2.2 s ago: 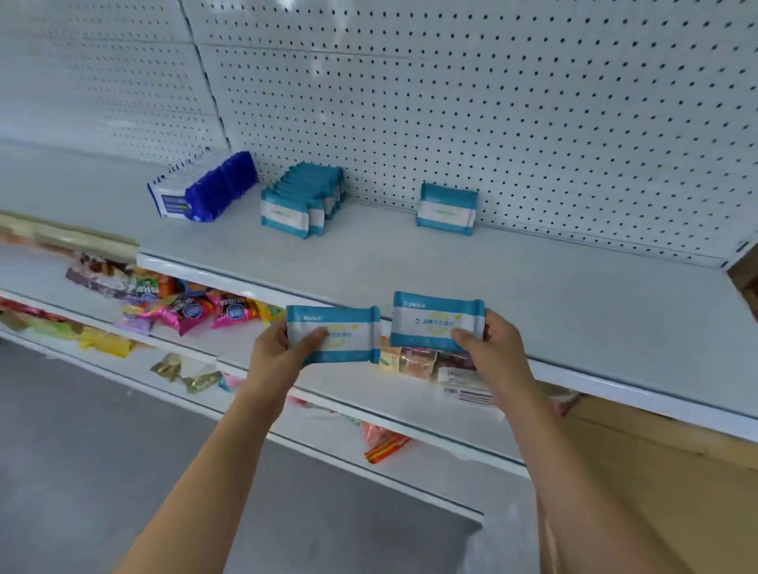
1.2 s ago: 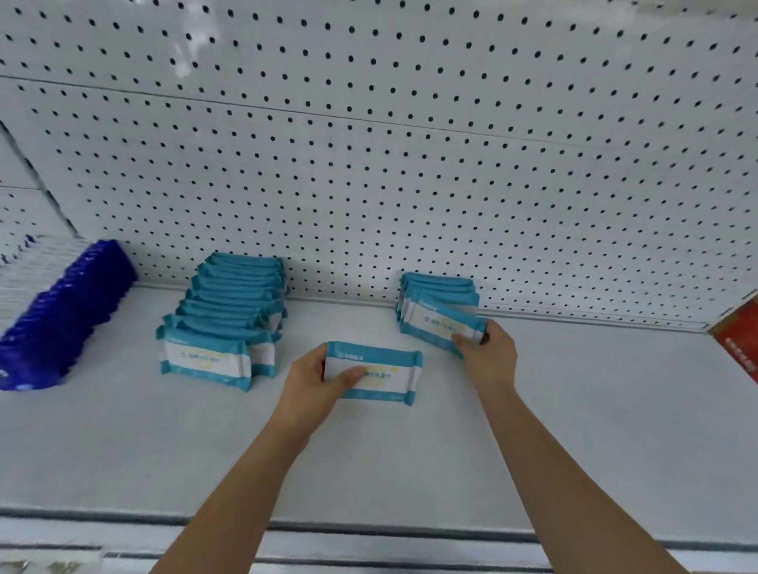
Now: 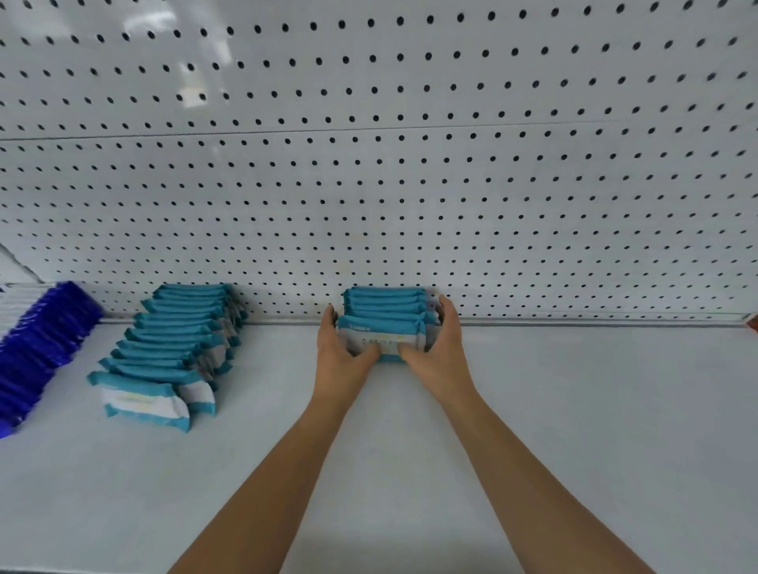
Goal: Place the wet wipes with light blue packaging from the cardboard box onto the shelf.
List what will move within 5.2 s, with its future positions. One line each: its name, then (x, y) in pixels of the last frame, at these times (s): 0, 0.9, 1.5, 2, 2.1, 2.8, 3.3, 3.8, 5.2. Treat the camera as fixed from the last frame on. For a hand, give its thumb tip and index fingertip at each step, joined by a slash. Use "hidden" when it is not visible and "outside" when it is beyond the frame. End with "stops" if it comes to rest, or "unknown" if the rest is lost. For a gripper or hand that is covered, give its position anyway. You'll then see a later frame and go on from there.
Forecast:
left hand: (378, 346)/(331, 305) outside unknown
right hand: (395, 345)/(427, 295) outside unknown

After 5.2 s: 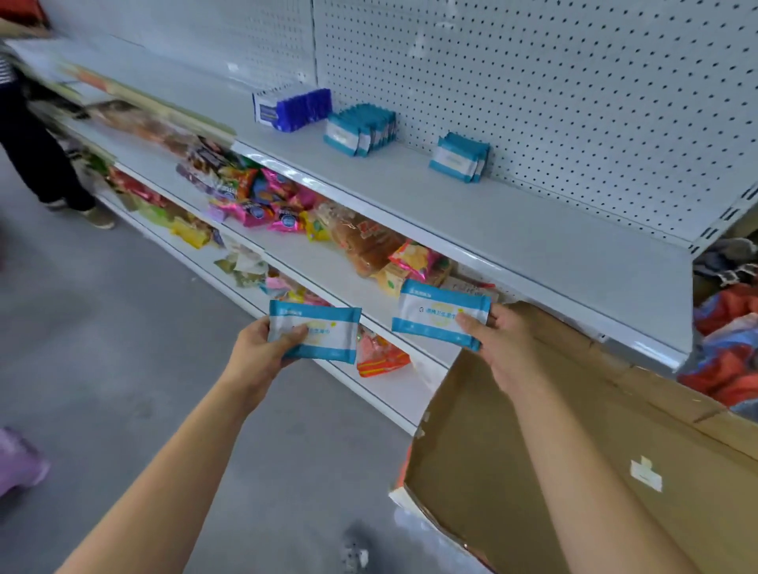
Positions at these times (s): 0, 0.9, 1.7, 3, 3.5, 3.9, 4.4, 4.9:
light blue wet wipes pack: (315, 331) (328, 183) (410, 154) (452, 164) (454, 170) (450, 166) stops
light blue wet wipes pack: (442, 315) (403, 187) (452, 157) (458, 154) (461, 158) (456, 155) (456, 154) hidden
left hand: (305, 327)/(301, 322) (317, 171)/(322, 176) (405, 147)/(406, 147) (451, 165)/(456, 139) (453, 167)/(460, 145) (451, 165)/(454, 149) (449, 165)/(453, 144) (441, 139)/(437, 114)
right hand: (456, 317)/(460, 308) (410, 190)/(417, 183) (462, 162)/(466, 152) (447, 162)/(486, 138) (456, 172)/(481, 143) (450, 162)/(477, 145) (450, 161)/(477, 144) (464, 140)/(497, 120)

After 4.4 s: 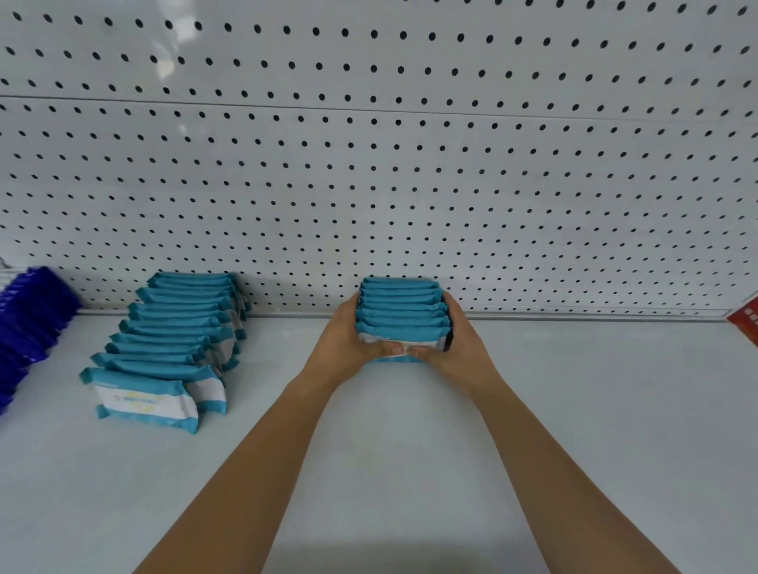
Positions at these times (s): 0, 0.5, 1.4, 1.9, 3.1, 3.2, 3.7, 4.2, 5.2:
long row of light blue wipes packs: (171, 347) (171, 347) (180, 339) (194, 337) (194, 336) (198, 335) (181, 341) stops
row of dark blue and white wipes packs: (30, 325) (30, 325) (30, 325) (30, 325) (30, 325) (30, 325) (30, 325) (30, 325) (62, 351)
left hand: (402, 349)/(382, 301) (388, 339)/(333, 270) (146, 420)/(138, 341) (161, 409)/(150, 322) (146, 400)/(130, 291) (152, 401)/(135, 298) (127, 406)/(98, 326) outside outside
right hand: (405, 348)/(428, 291) (430, 324)/(466, 262) (115, 419)/(173, 337) (160, 397)/(198, 326) (150, 395)/(224, 300) (153, 392)/(233, 310) (145, 411)/(234, 338) outside/(2, 365) outside/(13, 329)

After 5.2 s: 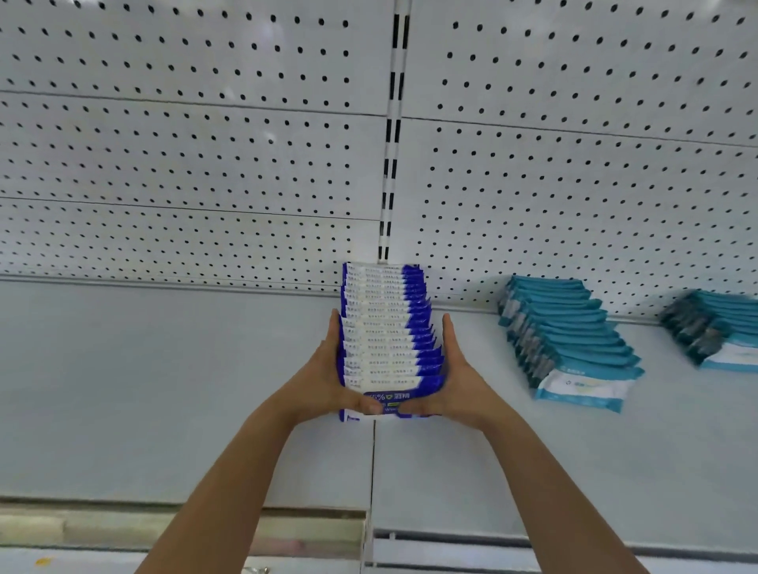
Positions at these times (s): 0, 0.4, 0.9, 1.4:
left hand: (380, 408)/(359, 308) (386, 398)/(364, 299) (388, 400)/(358, 308) (385, 386)/(351, 312)
right hand: (401, 414)/(444, 317) (399, 401)/(411, 312) (384, 394)/(422, 309) (383, 387)/(413, 330)

